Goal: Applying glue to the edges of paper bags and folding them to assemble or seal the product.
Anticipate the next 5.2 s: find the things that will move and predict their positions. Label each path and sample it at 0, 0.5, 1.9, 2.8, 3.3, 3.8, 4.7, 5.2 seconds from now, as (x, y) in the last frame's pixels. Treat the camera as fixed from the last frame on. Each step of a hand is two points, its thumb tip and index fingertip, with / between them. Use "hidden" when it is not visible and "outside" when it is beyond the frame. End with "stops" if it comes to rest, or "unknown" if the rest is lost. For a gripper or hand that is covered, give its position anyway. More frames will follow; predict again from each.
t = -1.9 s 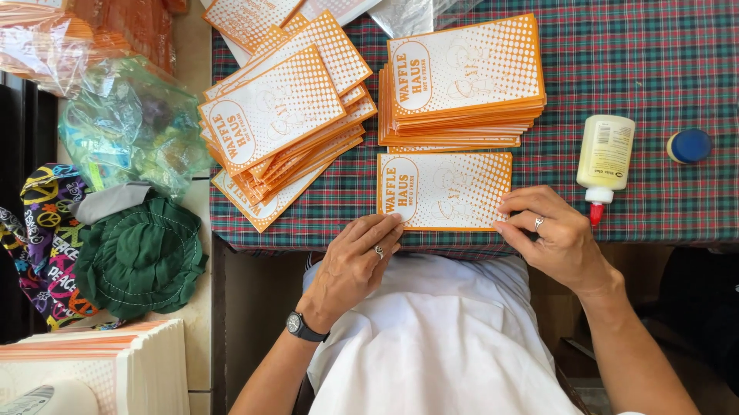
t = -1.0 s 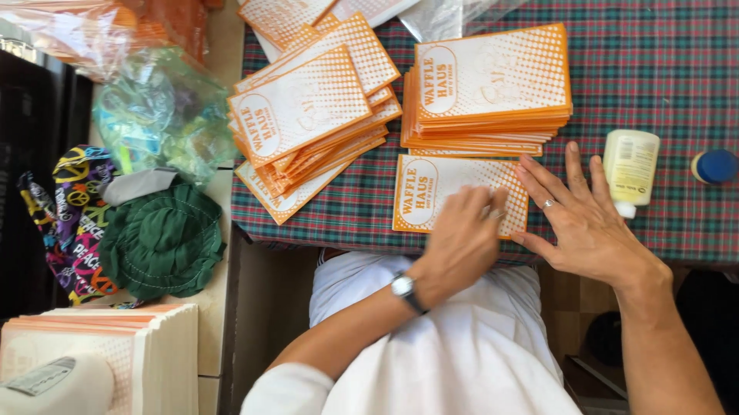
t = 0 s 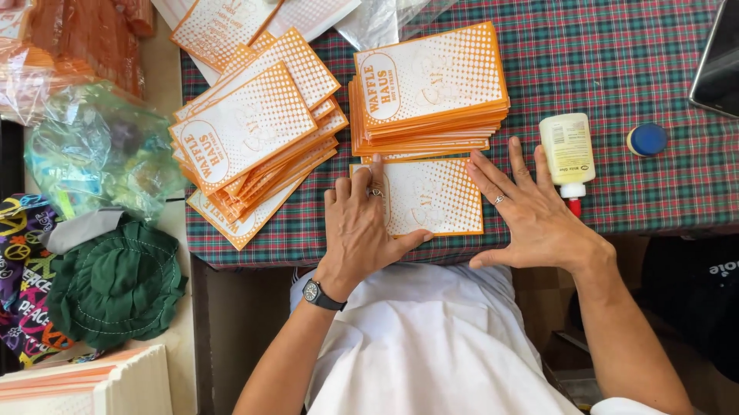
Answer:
orange and white Waffle Haus paper bag: (417, 198) (418, 198) (393, 241) (213, 65) stops
orange and white Waffle Haus paper bag: (431, 73) (431, 73) (442, 132) (433, 196) (434, 193) (429, 197) (435, 194) (431, 190)
left hand: (434, 235)/(376, 155) (401, 207)/(339, 154) (383, 262)/(397, 239) (423, 209)/(412, 199) (419, 194)/(417, 191) (437, 264)/(425, 239) (396, 197)/(410, 192) (368, 218)/(368, 219)
right hand: (470, 266)/(467, 163) (463, 234)/(465, 161) (480, 156)/(460, 144) (511, 216)/(492, 191) (517, 208)/(500, 211) (506, 198)/(461, 165) (404, 254)/(397, 243) (394, 260)/(382, 231)

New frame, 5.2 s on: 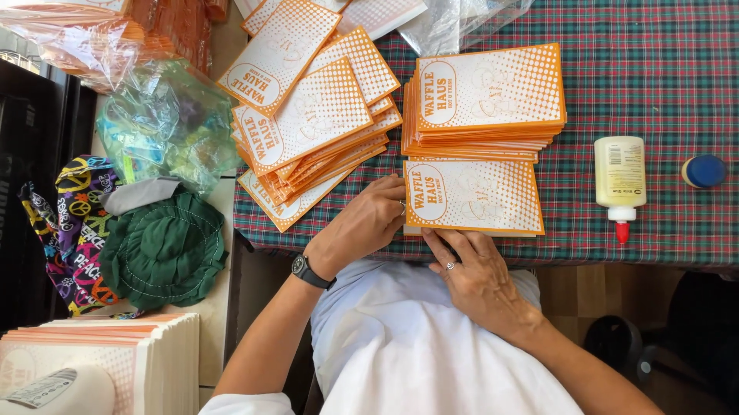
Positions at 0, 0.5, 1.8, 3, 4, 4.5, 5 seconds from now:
orange and white Waffle Haus paper bag: (473, 197) (472, 198) (472, 197) (471, 197) (477, 198) (471, 197) (461, 182)
glue bottle with red tip: (620, 178) (620, 178) (620, 178) (620, 178) (620, 178) (620, 178) (649, 174)
left hand: (406, 218)/(406, 218) (423, 225)/(413, 219) (432, 240)/(429, 209) (417, 237)/(417, 235) (423, 219)/(438, 175) (493, 200)/(496, 194) (503, 211)/(505, 162)
right hand: (431, 260)/(423, 231) (430, 260)/(420, 233) (501, 268)/(511, 233) (536, 269)/(540, 236) (414, 287)/(418, 236) (579, 210)/(560, 217) (635, 184)/(660, 151)

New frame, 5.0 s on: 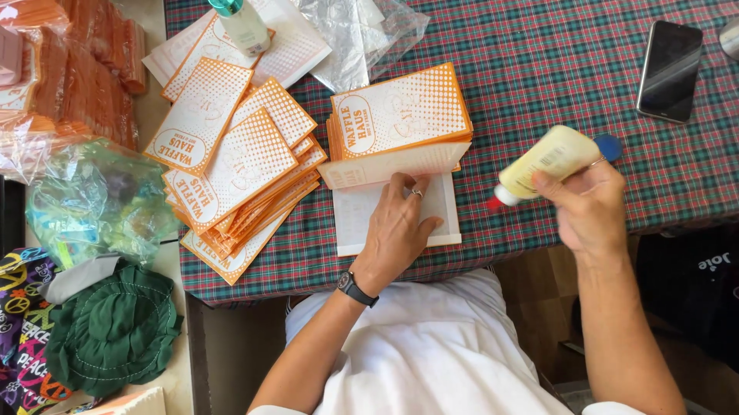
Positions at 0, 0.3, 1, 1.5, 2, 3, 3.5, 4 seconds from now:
glue bottle with red tip: (547, 165) (504, 177) (508, 205) (521, 221) (441, 237) (519, 172) stops
left hand: (437, 221)/(426, 176) (442, 245)/(423, 182) (441, 272)/(426, 185) (437, 242)/(423, 184) (410, 187)/(412, 217) (433, 204)/(396, 150) (385, 255)/(382, 244) (363, 254)/(373, 245)
right hand: (536, 177)/(552, 143) (487, 189)/(514, 164) (498, 216)/(518, 198) (510, 231)/(532, 214) (433, 248)/(455, 229) (526, 159)/(549, 122) (499, 200)/(501, 195) (452, 241)/(445, 243)

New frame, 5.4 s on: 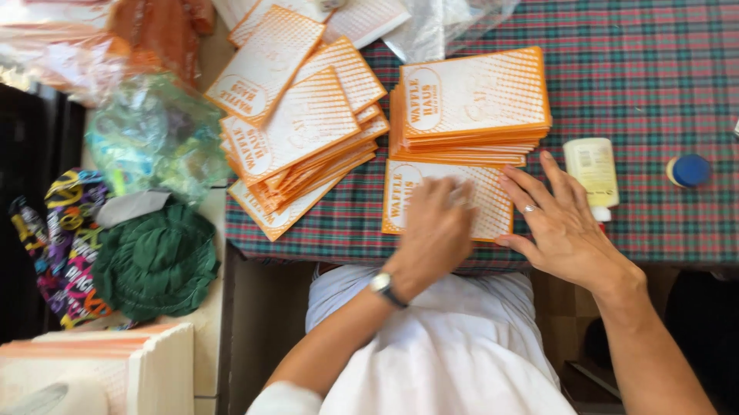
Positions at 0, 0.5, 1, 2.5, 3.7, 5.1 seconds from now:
orange and white Waffle Haus paper bag: (448, 199) (448, 203) (444, 216) (298, 96) stops
orange and white Waffle Haus paper bag: (473, 91) (473, 91) (472, 98) (468, 204) (468, 201) (462, 202)
left hand: (467, 216)/(468, 216) (394, 190)/(380, 161) (434, 242)/(458, 209) (439, 191)/(436, 187) (402, 214)/(404, 218) (408, 245)/(406, 219)
right hand: (501, 242)/(503, 178) (499, 247)/(501, 177) (503, 159)/(497, 108) (599, 211)/(574, 209) (416, 265)/(409, 245) (501, 269)/(500, 242)

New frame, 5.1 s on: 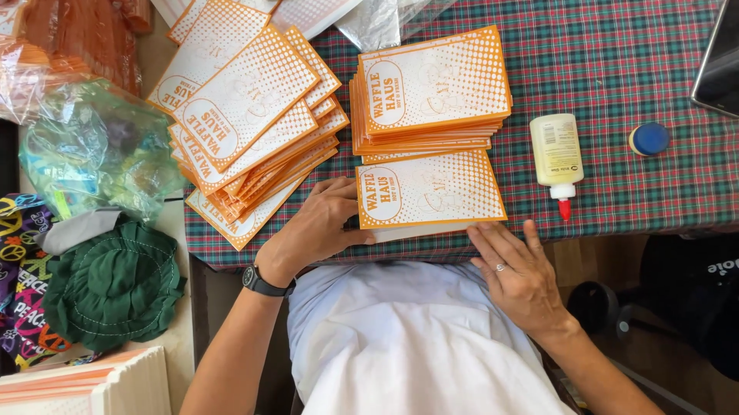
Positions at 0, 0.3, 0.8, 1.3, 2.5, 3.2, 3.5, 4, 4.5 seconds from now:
orange and white Waffle Haus paper bag: (430, 193) (432, 192) (431, 193) (432, 193) (424, 191) (425, 189) (424, 190) (425, 183) (424, 172)
glue bottle with red tip: (557, 156) (557, 156) (557, 156) (557, 156) (560, 154) (581, 145) (626, 147) stops
left hand: (379, 241)/(375, 215) (380, 242)/(373, 218) (384, 242)/(364, 229) (391, 243)/(374, 221) (465, 210)/(460, 166) (467, 242)/(465, 163) (467, 244)/(476, 166) (467, 245)/(474, 160) (466, 243)/(473, 155)
right hand: (474, 257)/(470, 230) (452, 262)/(447, 231) (409, 272)/(387, 233) (456, 268)/(442, 233) (555, 170)/(595, 132) (579, 153)/(601, 116) (504, 225)/(487, 226) (515, 238)/(491, 238) (517, 239)/(488, 235)

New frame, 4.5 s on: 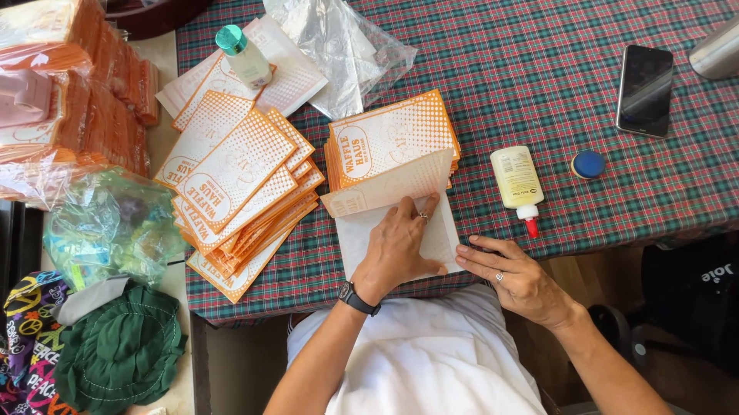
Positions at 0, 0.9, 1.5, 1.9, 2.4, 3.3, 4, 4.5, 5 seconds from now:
orange and white Waffle Haus paper bag: (393, 213) (393, 224) (401, 140) (395, 179) (395, 193) (393, 204) (392, 213) stops
left hand: (439, 273)/(434, 195) (432, 283)/(435, 208) (412, 235)/(400, 218) (409, 247)/(405, 222) (416, 253)/(414, 243) (417, 260)/(410, 262) (417, 269)/(407, 272) stops
right hand: (482, 264)/(454, 263) (477, 257)/(461, 248) (484, 185)/(494, 174) (453, 230)/(457, 221) (451, 234)/(438, 228) (440, 254)/(450, 260) (435, 263)/(447, 268) (434, 263)/(447, 267) (431, 261)/(440, 259)

